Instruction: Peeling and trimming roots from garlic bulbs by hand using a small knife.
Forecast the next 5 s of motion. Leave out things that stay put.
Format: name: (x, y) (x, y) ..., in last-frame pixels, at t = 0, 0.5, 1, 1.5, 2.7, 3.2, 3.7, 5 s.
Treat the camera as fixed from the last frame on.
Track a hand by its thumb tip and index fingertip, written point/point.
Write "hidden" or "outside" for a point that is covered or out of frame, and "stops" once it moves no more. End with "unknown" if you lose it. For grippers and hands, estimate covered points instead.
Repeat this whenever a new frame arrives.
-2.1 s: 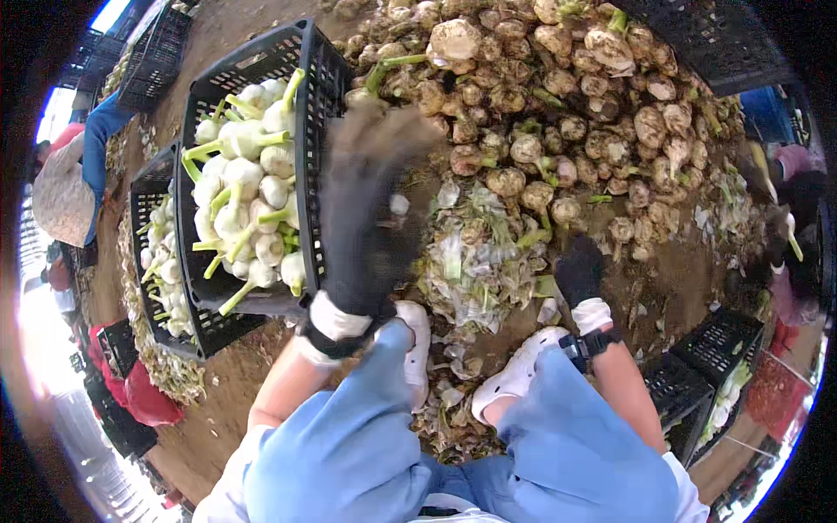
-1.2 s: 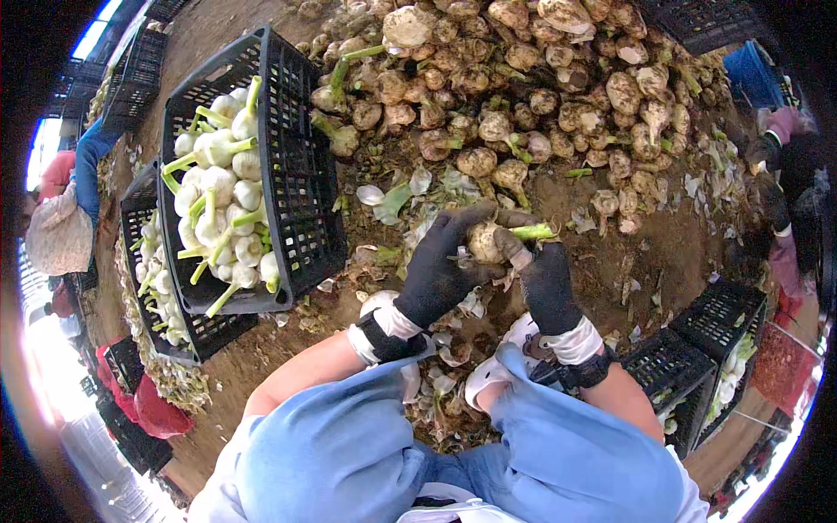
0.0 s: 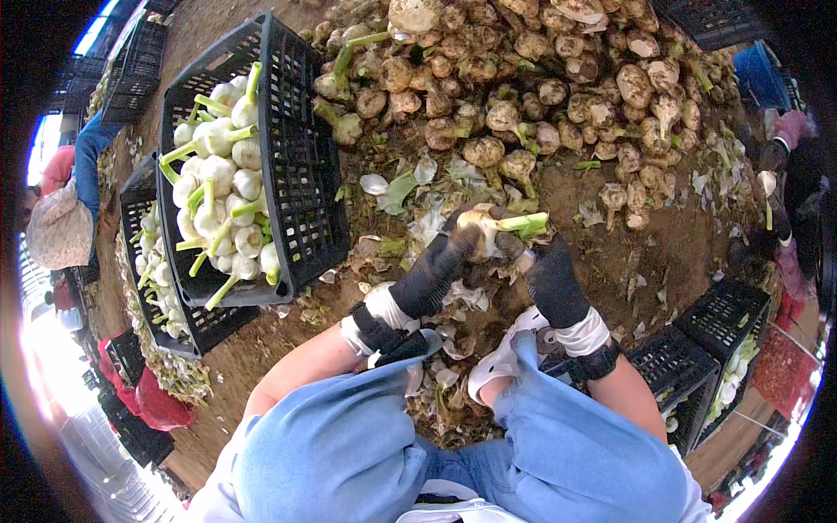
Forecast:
small garlic bulb with green stem: (479, 231) (484, 227) (465, 236) (474, 251) (437, 238) (463, 240) (187, 131) (215, 102)
large garlic bulb with green stem: (518, 165) (518, 165) (518, 165) (518, 165) (518, 165) (518, 165) (518, 165) (492, 224)
left hand: (481, 238)/(476, 205) (497, 265)/(484, 211) (475, 264)/(458, 204) (478, 281)/(470, 230) (456, 224)/(472, 180) (458, 242)/(459, 195) (204, 135)/(164, 125) (500, 260)/(486, 191)
right hand: (501, 243)/(502, 224) (506, 242)/(519, 242) (519, 251)/(508, 231) (523, 263)/(502, 234) (482, 272)/(482, 242) (486, 232)/(489, 208) (539, 233)/(540, 202) (513, 219)/(509, 221)

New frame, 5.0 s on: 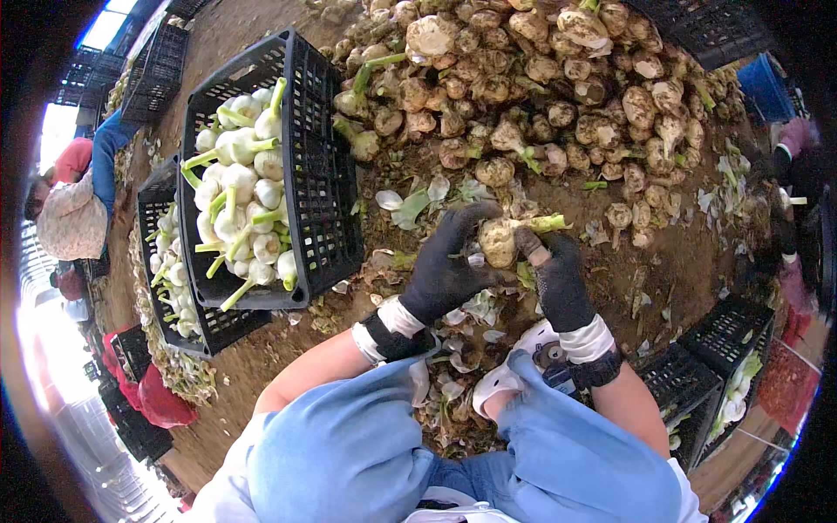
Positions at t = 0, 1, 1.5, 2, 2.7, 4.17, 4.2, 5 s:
large garlic bulb with green stem: (500, 241) (488, 274) (480, 271) (492, 243) (485, 249) (463, 234) stops
left hand: (507, 276)/(495, 210) (493, 304)/(491, 244) (481, 301)/(486, 245) (492, 270)/(486, 224) (490, 281)/(471, 234) (453, 258)/(458, 224) (451, 258)/(454, 223) (458, 256)/(456, 219)
right hand: (520, 237)/(517, 239) (542, 249)/(541, 232) (515, 282)/(509, 255) (501, 254)/(509, 246) (524, 249)/(525, 237) (490, 261)/(499, 230) (481, 262)/(489, 234) (490, 242)/(503, 228)

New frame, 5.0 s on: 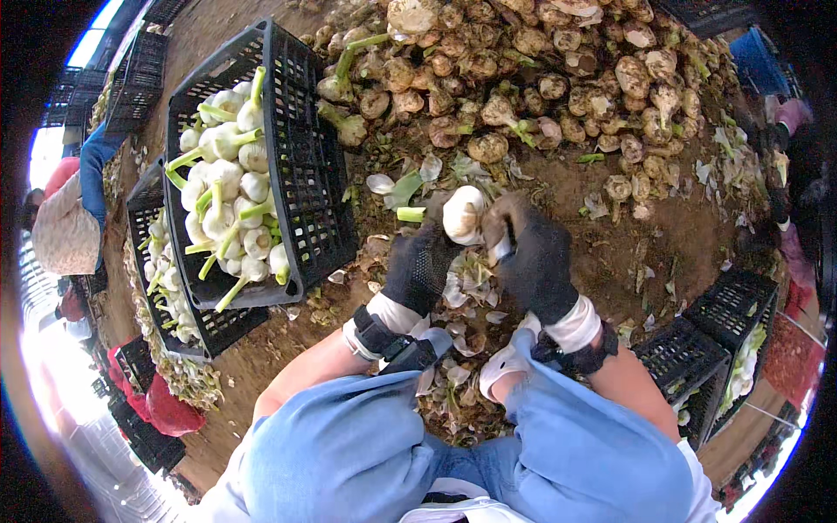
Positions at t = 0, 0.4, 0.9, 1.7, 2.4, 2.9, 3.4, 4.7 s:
large garlic bulb with green stem: (464, 214) (471, 221) (264, 166) (219, 107) hidden hidden hidden hidden
tapered garlic bulb with green stem: (498, 111) (498, 111) (498, 111) (496, 146) (489, 198) (484, 208) (488, 205) (465, 200)
left hand: (455, 237)/(450, 198) (467, 242)/(460, 207) (295, 164)/(276, 132) (464, 208)/(442, 154) (498, 228)/(480, 178) (486, 228)/(484, 188) (500, 235)/(478, 174) (487, 227)/(468, 171)
right hand: (488, 220)/(501, 204) (494, 229)/(501, 208) (521, 255)/(510, 228) (533, 172)/(533, 143) (515, 197)/(509, 204) (521, 205)/(513, 190) (513, 202)/(497, 200) (521, 213)/(530, 191)

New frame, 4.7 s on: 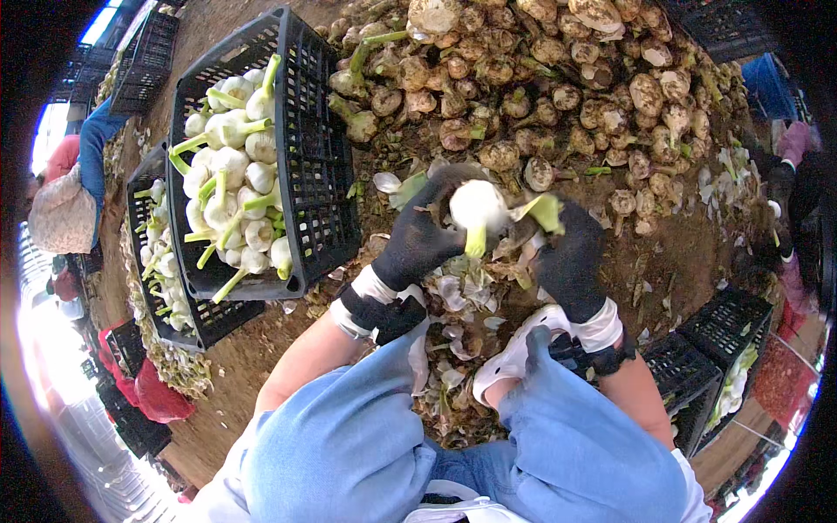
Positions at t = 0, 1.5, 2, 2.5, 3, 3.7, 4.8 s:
tapered garlic bulb with green stem: (477, 207) (449, 215) (207, 113) stops
pink-tinged garlic bulb: (539, 173) (539, 173) (539, 173) (534, 180) (510, 205) (498, 221) (494, 248)
left hand: (496, 234)/(480, 177) (467, 202)/(471, 174) (389, 150)/(430, 123) (485, 218)/(496, 194) (515, 245)/(499, 182) (501, 248)/(481, 167) (498, 273)/(498, 207)
right hand: (530, 222)/(539, 201) (486, 246)/(490, 224) (573, 196)/(573, 186) (543, 184)/(539, 163) (541, 191)/(551, 158) (519, 217)/(512, 210) (558, 216)/(560, 180)

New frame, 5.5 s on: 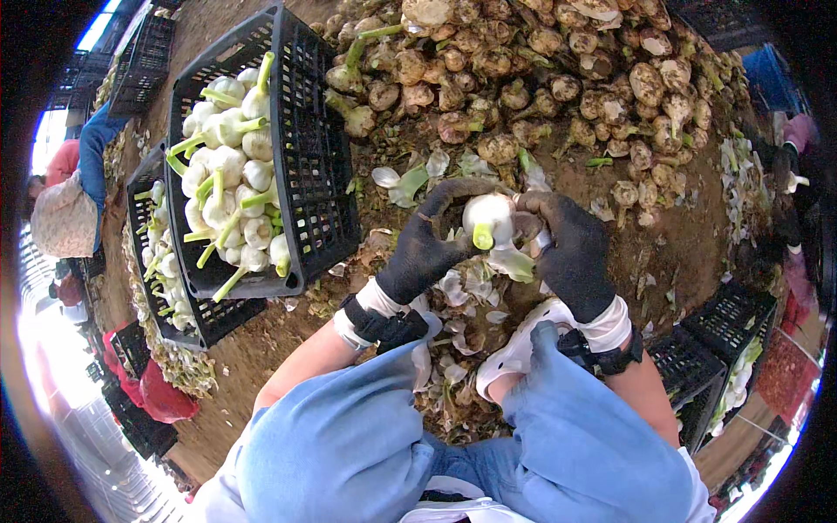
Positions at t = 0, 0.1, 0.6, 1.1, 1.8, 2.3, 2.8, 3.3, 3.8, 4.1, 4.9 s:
pink-tinged garlic bulb: (488, 220) (489, 222) (449, 209) (439, 190) (227, 92) stops
large garlic bulb with long stem: (497, 149) (497, 149) (497, 149) (497, 149) (497, 149) (497, 149) (489, 197) (498, 218) (490, 209) (476, 211) (474, 226)
left hand: (494, 246)/(488, 184) (496, 246)/(489, 186) (459, 224)/(447, 181) (415, 170)/(452, 149) (285, 119)/(328, 84) (435, 205)/(442, 167) (494, 236)/(478, 170) (500, 248)/(500, 199) (488, 230)/(488, 188) (498, 236)/(495, 194) (450, 206)/(471, 174)
right hand: (528, 226)/(528, 209) (532, 227)/(530, 211) (503, 279)/(493, 254) (490, 243)/(491, 222) (508, 277)/(507, 264) (521, 213)/(524, 183) (531, 193)/(529, 176) (541, 219)/(544, 194) (521, 213)/(524, 196) (518, 216)/(524, 196) (535, 232)/(541, 201)

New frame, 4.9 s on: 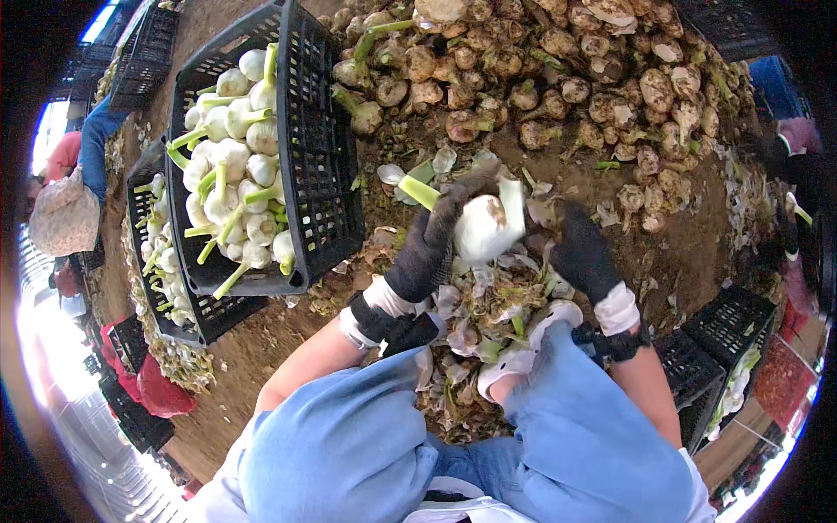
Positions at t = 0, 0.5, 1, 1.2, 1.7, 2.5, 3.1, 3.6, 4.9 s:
large garlic bulb with long stem: (485, 228) (496, 249) (446, 193) (437, 200) (471, 188) (210, 83) (231, 58) stops
small garlic bulb with dry stem: (536, 135) (536, 135) (536, 135) (536, 135) (536, 135) (536, 135) (479, 192) (490, 208) (494, 217)
left hand: (462, 207)/(482, 175) (488, 227)/(492, 193) (469, 210)/(470, 154) (460, 204)/(457, 163) (493, 229)/(472, 177) (319, 117)/(363, 83) (490, 218)/(477, 167) (499, 234)/(487, 169) (494, 231)/(482, 184)
right hand: (542, 234)/(549, 203) (525, 217)/(539, 206) (482, 239)/(489, 198) (534, 212)/(511, 204) (498, 211)/(505, 193) (561, 182)/(565, 158) (513, 186)/(510, 178) (513, 211)/(503, 198) (531, 212)/(535, 199)

